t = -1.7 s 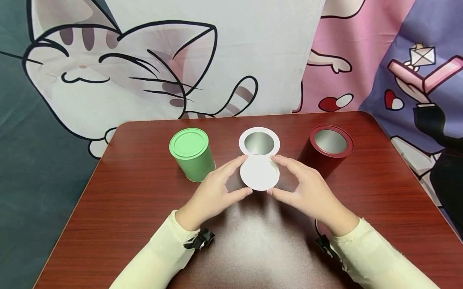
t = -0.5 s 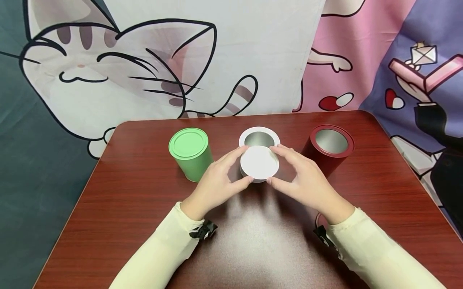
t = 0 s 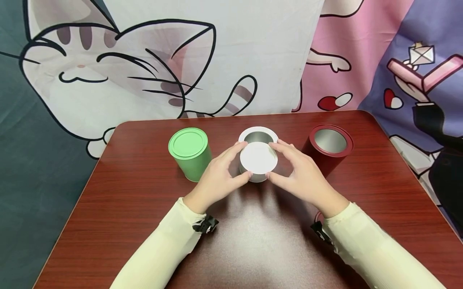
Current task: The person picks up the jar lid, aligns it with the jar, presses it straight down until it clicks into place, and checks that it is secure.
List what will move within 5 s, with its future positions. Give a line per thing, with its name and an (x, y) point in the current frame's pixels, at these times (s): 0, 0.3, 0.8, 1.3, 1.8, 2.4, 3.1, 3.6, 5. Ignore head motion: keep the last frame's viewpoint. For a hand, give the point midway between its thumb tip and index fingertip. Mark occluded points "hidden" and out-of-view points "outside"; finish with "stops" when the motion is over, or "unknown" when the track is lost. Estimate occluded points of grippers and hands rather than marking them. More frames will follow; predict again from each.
white jar lid: (259, 158) (259, 156) (259, 153) (259, 151) (258, 149) (258, 147) (258, 144) stops
left hand: (249, 158) (249, 156) (249, 154) (249, 152) (248, 150) (249, 148) (247, 145) (247, 142) (247, 139)
right hand: (269, 160) (269, 158) (269, 156) (269, 153) (268, 151) (269, 149) (267, 146) (266, 143) (267, 140)

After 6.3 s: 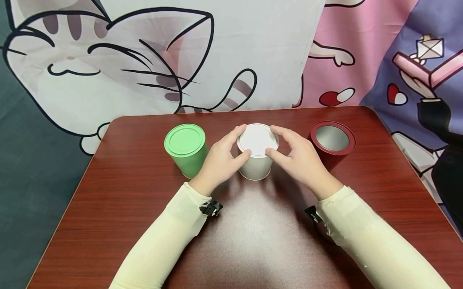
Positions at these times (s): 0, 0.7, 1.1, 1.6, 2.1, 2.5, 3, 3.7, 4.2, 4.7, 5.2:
left hand: (247, 138) (250, 146) (254, 154) (264, 167) (275, 183) (282, 189) (292, 201) (299, 205) (306, 211) (307, 214) (315, 219)
right hand: (268, 139) (275, 147) (280, 153) (288, 163) (297, 176) (302, 185) (308, 196) (319, 204) (324, 209) (330, 215) (335, 222)

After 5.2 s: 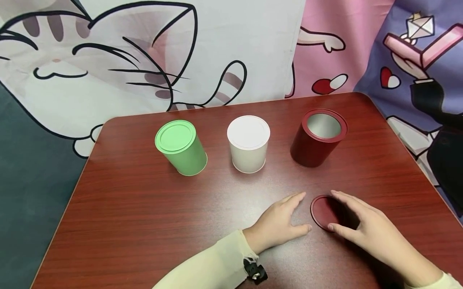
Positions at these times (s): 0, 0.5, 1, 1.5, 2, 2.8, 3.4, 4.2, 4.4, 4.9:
dark red jar lid: (328, 213) (328, 213) (328, 213) (328, 213) (329, 210) (327, 200) (327, 192) (330, 181) (331, 177) (330, 171)
left hand: (309, 210) (312, 211) (314, 213) (317, 216) (316, 214) (315, 202) (314, 192) (317, 180) (318, 177) (317, 171)
right hand: (329, 211) (336, 216) (339, 217) (342, 216) (342, 214) (340, 207) (342, 199) (345, 188) (346, 184) (345, 177)

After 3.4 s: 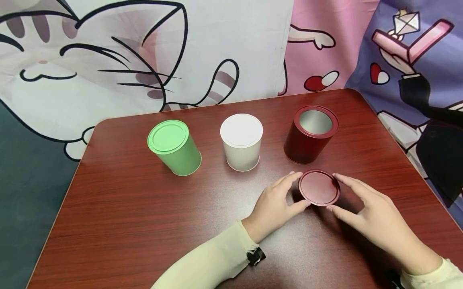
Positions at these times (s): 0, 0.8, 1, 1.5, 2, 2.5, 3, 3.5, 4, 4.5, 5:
dark red jar lid: (319, 188) (323, 176) (323, 173) (322, 167) (322, 162) (323, 157) (321, 152) (321, 147) (320, 143) (319, 139) (318, 137)
left hand: (307, 188) (309, 177) (310, 173) (309, 167) (309, 162) (310, 157) (310, 151) (310, 147) (309, 142) (308, 139) (307, 137)
right hand: (334, 194) (337, 183) (338, 179) (336, 172) (336, 168) (336, 161) (335, 155) (334, 150) (332, 146) (331, 142) (330, 140)

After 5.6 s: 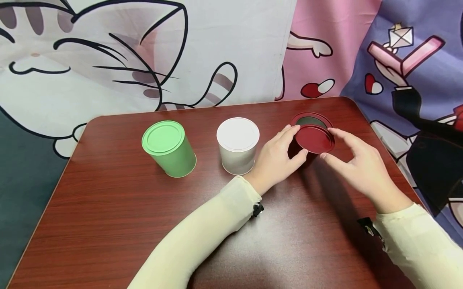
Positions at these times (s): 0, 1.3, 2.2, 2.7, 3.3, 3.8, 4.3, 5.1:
dark red jar lid: (315, 140) (313, 131) (313, 128) stops
left hand: (304, 138) (304, 129) (302, 125) (303, 124) (305, 124) (304, 125) (302, 132) (300, 158)
right hand: (325, 142) (324, 131) (325, 128) (325, 126) (322, 127) (321, 127) (322, 129) (311, 155)

